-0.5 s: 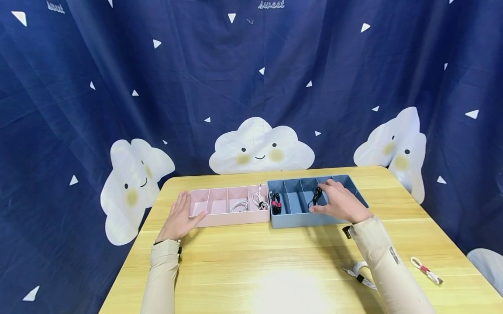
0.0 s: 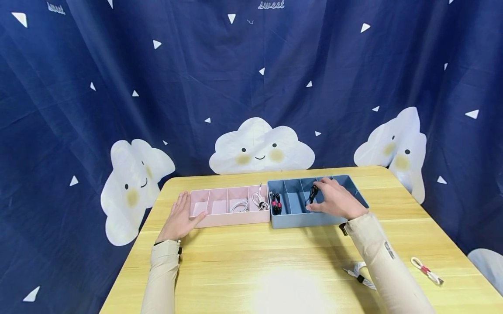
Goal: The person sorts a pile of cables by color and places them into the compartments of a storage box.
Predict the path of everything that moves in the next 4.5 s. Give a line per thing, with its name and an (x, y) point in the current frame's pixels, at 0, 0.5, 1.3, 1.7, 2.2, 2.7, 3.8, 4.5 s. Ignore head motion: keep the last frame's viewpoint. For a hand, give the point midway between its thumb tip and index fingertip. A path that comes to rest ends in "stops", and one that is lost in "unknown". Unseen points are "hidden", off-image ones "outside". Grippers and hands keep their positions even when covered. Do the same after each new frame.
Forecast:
bundled black cable: (312, 194) (308, 193) (304, 194) (304, 195) (302, 194) (301, 195) (300, 196) (296, 206)
right hand: (310, 196) (306, 195) (303, 195) (302, 196) (301, 196) stops

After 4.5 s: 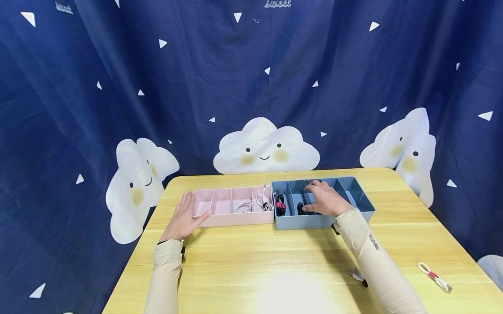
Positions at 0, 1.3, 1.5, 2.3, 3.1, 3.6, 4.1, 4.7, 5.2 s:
coiled white cable with black strap: (361, 278) (361, 278) (361, 278) (361, 278) (361, 278) (361, 278) (380, 279) stops
right hand: (303, 200) (334, 211) (339, 215) (357, 241) (366, 261) (368, 271) (370, 279) stops

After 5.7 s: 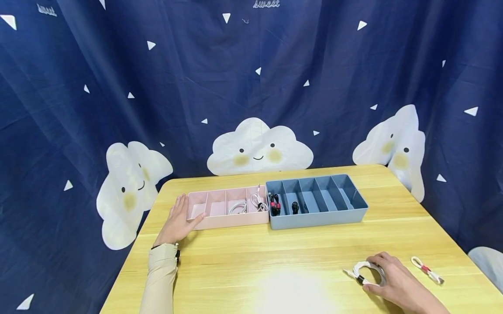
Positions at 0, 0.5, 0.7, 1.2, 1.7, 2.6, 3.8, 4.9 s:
coiled white cable with black strap: (369, 275) (368, 272) (368, 271) (366, 267) (362, 262) (354, 253) (340, 239) (329, 229)
right hand: (364, 277) (364, 275) (364, 273) (362, 271) (359, 266) (351, 255) (337, 241) (326, 232)

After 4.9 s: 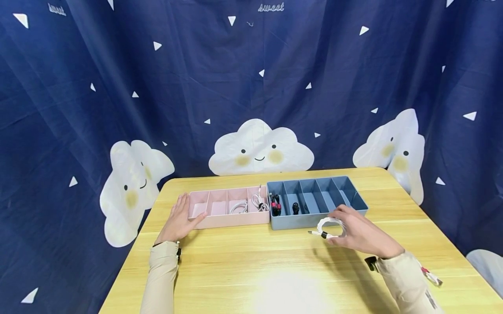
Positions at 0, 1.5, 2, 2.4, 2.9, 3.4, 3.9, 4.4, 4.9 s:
coiled white cable with black strap: (330, 229) (305, 210) (298, 205) (294, 203) (289, 200) (281, 198) (274, 197) (265, 194) (252, 192)
right hand: (326, 232) (302, 211) (296, 207) (291, 204) (286, 201) (278, 199) (270, 197) (262, 194) (249, 193)

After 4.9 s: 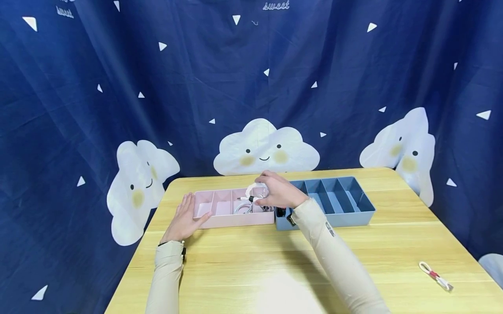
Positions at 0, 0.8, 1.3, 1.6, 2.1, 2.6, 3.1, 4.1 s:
coiled white cable with black strap: (256, 193) (242, 193) (237, 195) (232, 197) (227, 200) (223, 202) stops
right hand: (253, 193) (239, 193) (234, 194) (229, 196) (224, 200) (221, 201) stops

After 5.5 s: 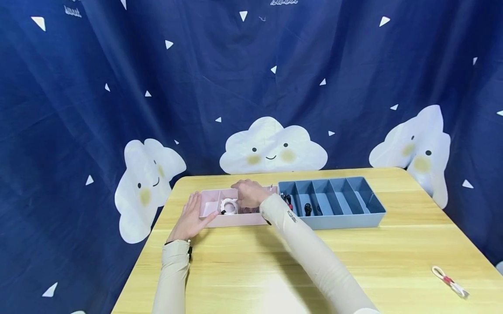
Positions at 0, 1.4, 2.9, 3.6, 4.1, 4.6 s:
right hand: (233, 198) (301, 185) (409, 218) (437, 248) (442, 267) (434, 277)

